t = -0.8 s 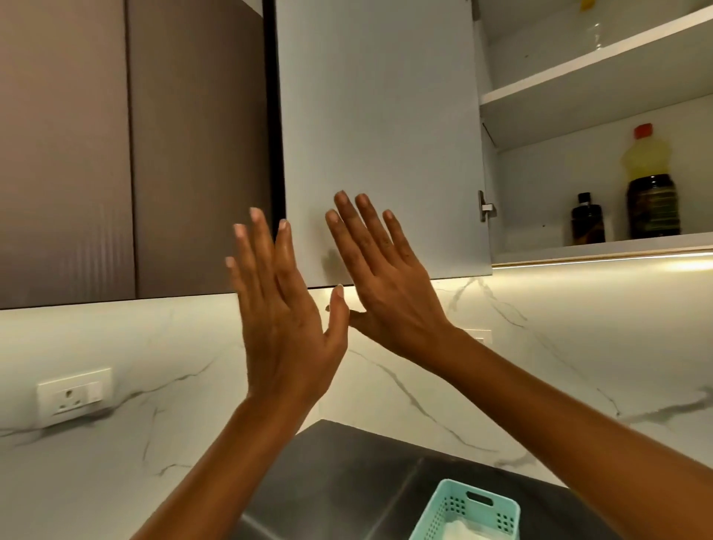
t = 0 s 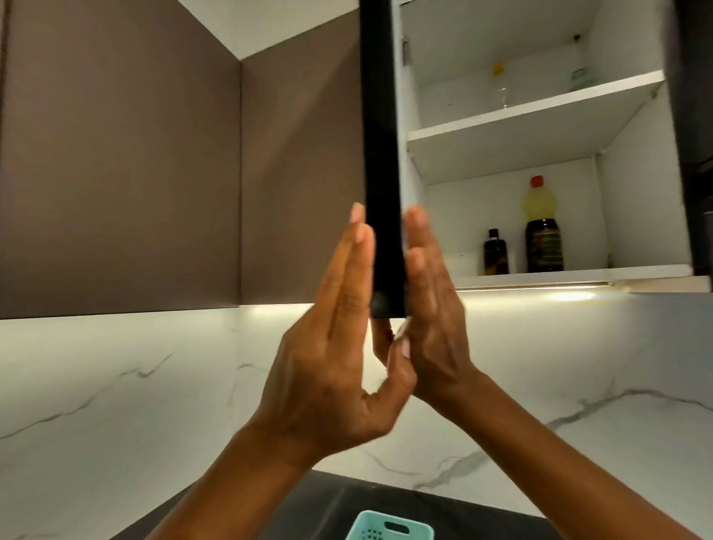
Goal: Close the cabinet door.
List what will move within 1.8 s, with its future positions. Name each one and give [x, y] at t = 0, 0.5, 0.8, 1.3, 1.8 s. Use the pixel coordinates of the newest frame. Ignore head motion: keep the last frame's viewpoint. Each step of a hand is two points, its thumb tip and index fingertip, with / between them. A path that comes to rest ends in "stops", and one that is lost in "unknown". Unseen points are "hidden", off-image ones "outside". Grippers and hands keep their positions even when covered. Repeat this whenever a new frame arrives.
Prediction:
brown cabinet door: [383, 145] [563, 142] [558, 163] [533, 185] [530, 193]
left hand: [427, 324]/[385, 232] [599, 316]/[619, 254] [609, 313]/[644, 265] [642, 315]/[632, 271] [637, 322]/[625, 277]
right hand: [370, 289]/[434, 228] [681, 289]/outside outside [712, 302]/outside [687, 303]/[696, 275]

